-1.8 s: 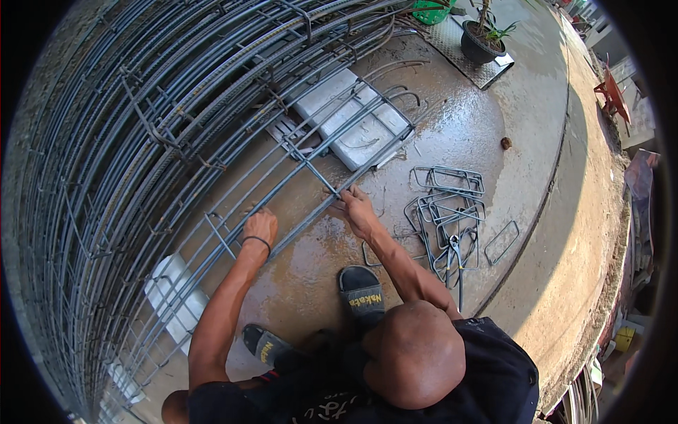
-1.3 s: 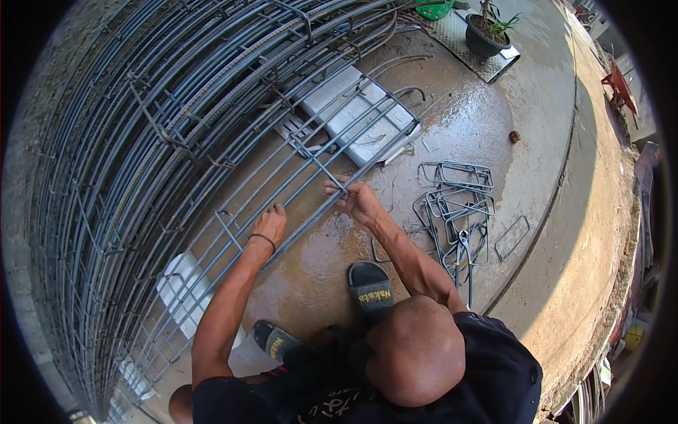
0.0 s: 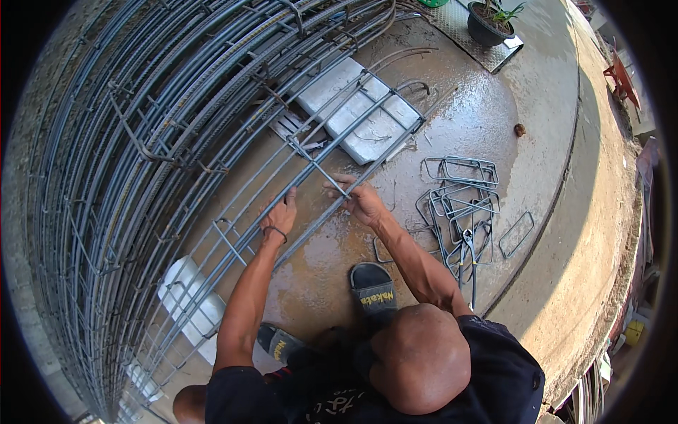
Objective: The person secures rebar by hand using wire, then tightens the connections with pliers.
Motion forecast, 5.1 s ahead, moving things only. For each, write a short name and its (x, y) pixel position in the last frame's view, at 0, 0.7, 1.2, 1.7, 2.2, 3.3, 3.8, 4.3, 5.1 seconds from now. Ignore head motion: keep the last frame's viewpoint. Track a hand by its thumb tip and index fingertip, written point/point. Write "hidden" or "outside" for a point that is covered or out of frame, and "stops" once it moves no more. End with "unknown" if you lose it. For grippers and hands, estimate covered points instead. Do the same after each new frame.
long steel rebar rod with hooked end: (275, 201) (291, 185) (296, 179) (301, 171) (297, 178) (290, 181) (296, 177) (302, 174) (295, 174)
long steel rebar rod with hooked end: (279, 204) (294, 187) (298, 182) (303, 174) (299, 181) (292, 184) (299, 180) (306, 177) (297, 177)
left hand: (290, 194)/(283, 196) (310, 175)/(304, 177) (309, 175)/(302, 173) (308, 171)/(303, 173) (309, 177)/(305, 184) (302, 179)/(300, 176) (311, 175)/(305, 176) (309, 175)/(306, 176) (304, 172)/(298, 178)
right hand: (341, 184)/(332, 175) (331, 180)/(323, 171) (379, 163)/(381, 168) (357, 139)/(360, 139) (368, 145)/(360, 138) (358, 145)/(357, 135) (363, 142)/(356, 133) (365, 144)/(360, 139) (344, 141)/(344, 143)

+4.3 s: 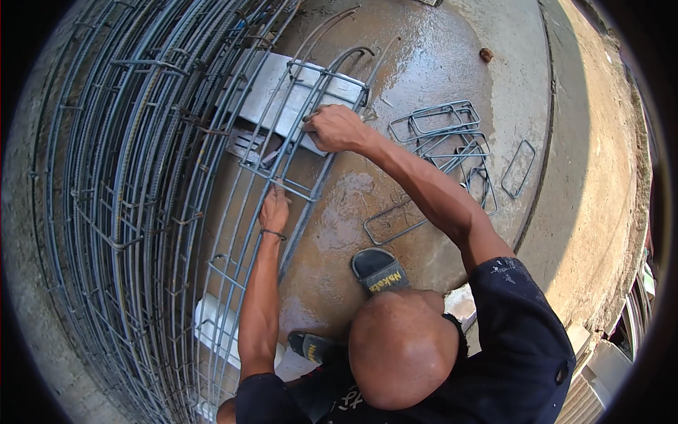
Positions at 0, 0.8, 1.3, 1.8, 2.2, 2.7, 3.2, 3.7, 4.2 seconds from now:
left hand: (280, 184)/(280, 185) (275, 183)/(273, 189) (278, 191)/(269, 189) (268, 190)/(266, 190) (277, 197)/(272, 199) (277, 193)/(277, 197) (276, 197)/(277, 203) (280, 192)/(277, 190) (283, 192)/(278, 185)
right hand: (319, 135)/(313, 131) (297, 140)/(300, 140) (290, 129)/(294, 130) (287, 128)/(286, 129) (299, 125)/(305, 128) (309, 128)/(311, 131) (302, 133)/(307, 132) (307, 128)/(313, 126) (305, 130)/(312, 126)

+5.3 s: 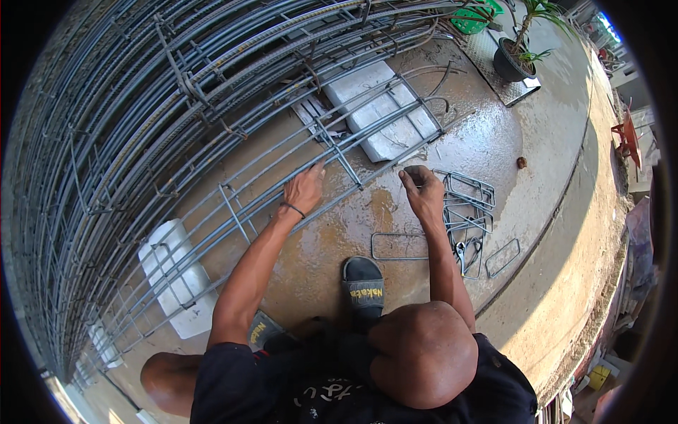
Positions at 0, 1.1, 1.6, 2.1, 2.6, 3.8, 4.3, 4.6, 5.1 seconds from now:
long steel rebar rod with hooked end: (298, 174) (219, 227) stops
long steel rebar rod with hooked end: (301, 178) (223, 232) stops
short piece of tie wire: hidden hidden hidden (188, 344) (194, 345) (205, 256) (215, 274) (203, 243) (204, 241)
left hand: (323, 172)/(320, 159) (357, 214)/(363, 206) (140, 263)/(142, 245) (244, 411)/(245, 410) (196, 349)/(196, 348) (203, 272)/(211, 265) (212, 286)/(218, 279) (199, 260)/(199, 254) (183, 254)/(188, 252)
right hand: (402, 174)/(407, 173) (478, 286)/(480, 287) (422, 156)/(425, 158) (243, 259)/(229, 255) (279, 253)/(272, 246) (214, 261)/(202, 257) (223, 268)/(209, 275) (216, 245)/(205, 244) (213, 247)/(213, 241)

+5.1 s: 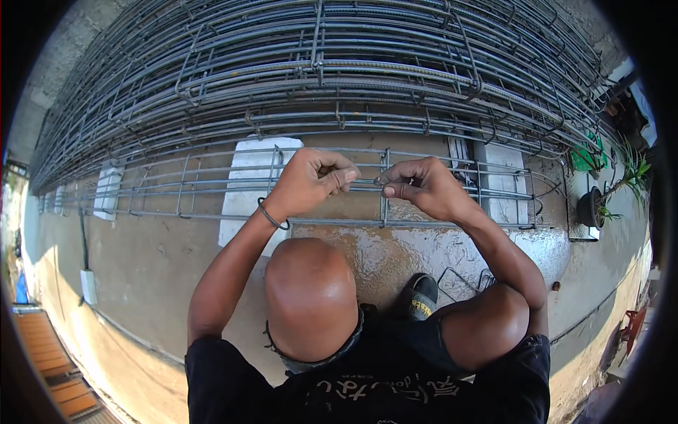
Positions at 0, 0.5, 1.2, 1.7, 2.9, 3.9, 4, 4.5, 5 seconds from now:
short piece of tie wire: (368, 180) (363, 179) (284, 194) hidden hidden hidden hidden hidden hidden
long thin tie wire: hidden hidden hidden hidden (589, 69) (555, 253) (519, 258) (471, 276) (486, 261)
left hand: (356, 176)/(353, 178) (356, 183)/(354, 179) (293, 192)/(289, 192) (257, 208)/(258, 208) (213, 197)/(216, 201) (517, 234)/(518, 224) (493, 242)/(497, 237) (467, 270)/(468, 268) (473, 251)/(474, 246)
right hand: (388, 191)/(386, 186) (381, 181)/(378, 177) (356, 219)/(350, 210) (386, 252)/(376, 246) (581, 77)/(583, 79) (577, 274)/(576, 270) (550, 296)/(547, 294) (478, 289)/(479, 282) (501, 274)/(501, 269)

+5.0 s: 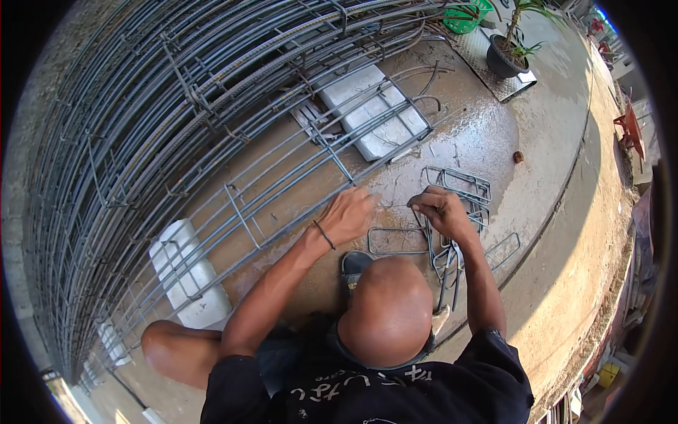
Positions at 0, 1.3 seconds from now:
long thin tie wire: (393, 206) (353, 151)
left hand: (369, 207)/(370, 199) (317, 156)/(320, 155)
right hand: (421, 205)/(417, 201) (380, 150)/(375, 155)

